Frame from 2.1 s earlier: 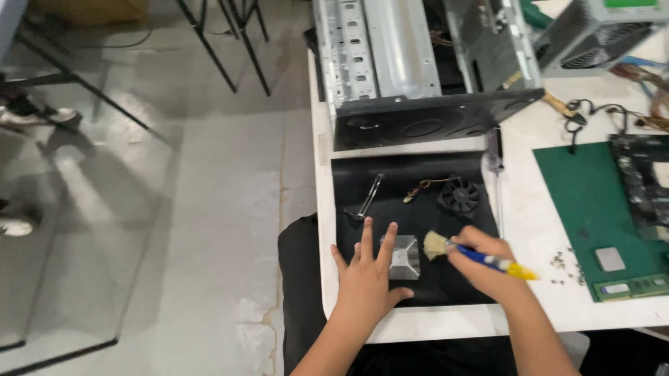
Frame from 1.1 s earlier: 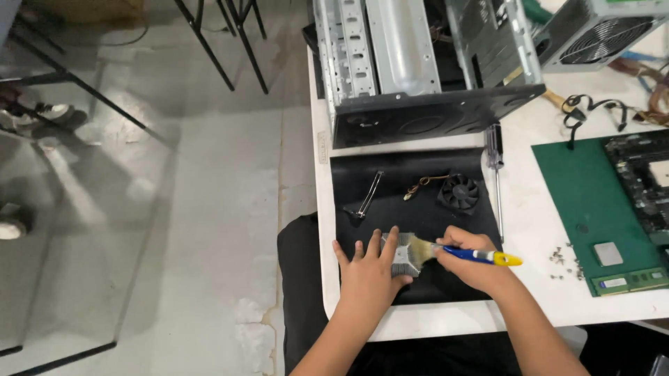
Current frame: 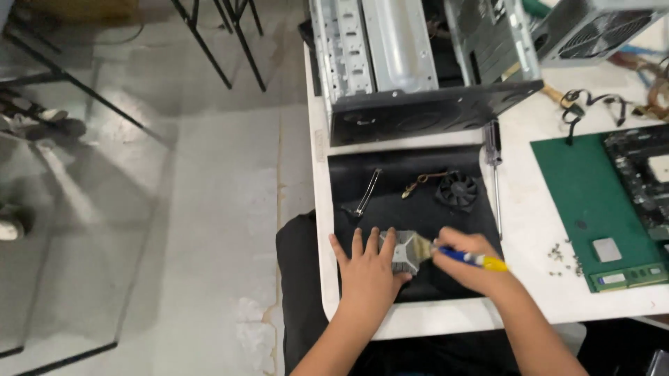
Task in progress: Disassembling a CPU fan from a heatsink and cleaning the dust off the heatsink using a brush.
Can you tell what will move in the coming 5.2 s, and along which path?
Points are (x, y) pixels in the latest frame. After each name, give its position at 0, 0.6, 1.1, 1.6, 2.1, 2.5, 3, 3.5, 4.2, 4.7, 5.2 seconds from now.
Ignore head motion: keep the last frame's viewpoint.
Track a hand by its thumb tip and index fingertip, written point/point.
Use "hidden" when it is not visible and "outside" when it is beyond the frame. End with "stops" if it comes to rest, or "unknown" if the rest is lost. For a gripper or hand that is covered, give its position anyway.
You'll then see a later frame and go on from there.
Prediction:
blue and yellow paintbrush: (460, 256) (459, 248) (458, 252) (467, 244) (461, 261) (464, 254) (479, 244) (462, 251) (480, 237) (466, 244) (548, 210)
right hand: (436, 249)/(447, 253) (438, 249)/(452, 253) (433, 248)/(445, 255) (439, 242)/(455, 248) (427, 258)/(440, 264) (437, 250)/(447, 256) (451, 244)/(457, 245) (436, 249)/(446, 250) (452, 235)/(457, 235) (442, 243)/(453, 246) (522, 202)/(524, 189)

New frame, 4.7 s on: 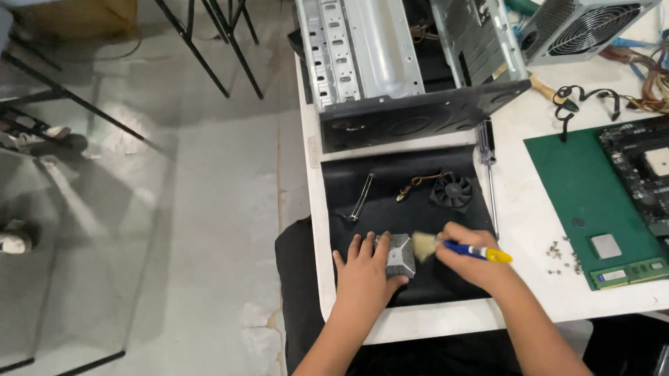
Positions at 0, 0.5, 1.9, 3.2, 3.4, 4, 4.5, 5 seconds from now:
blue and yellow paintbrush: (462, 250) (540, 213) (510, 167) stops
square aluminium heatsink: (395, 256) (398, 258) (415, 249) (346, 245) (380, 242) (390, 255) stops
metal heatsink retention clip: (362, 197) (362, 197) (362, 197) (362, 197) (362, 197) (362, 197) (361, 197) (366, 211)
left hand: (406, 282)/(387, 236) (408, 282)/(388, 235) (242, 300)/(277, 247) (362, 266)/(333, 218) (392, 265)/(376, 219) (399, 278)/(384, 234) (355, 224)/(347, 207) (361, 231)/(354, 228)
right hand: (438, 249)/(449, 252) (515, 206)/(516, 192) (293, 332)/(272, 306) (587, 307)/(551, 315) (574, 286)/(555, 300) (590, 346)/outside (412, 240)/(407, 230) (385, 203)/(376, 178)

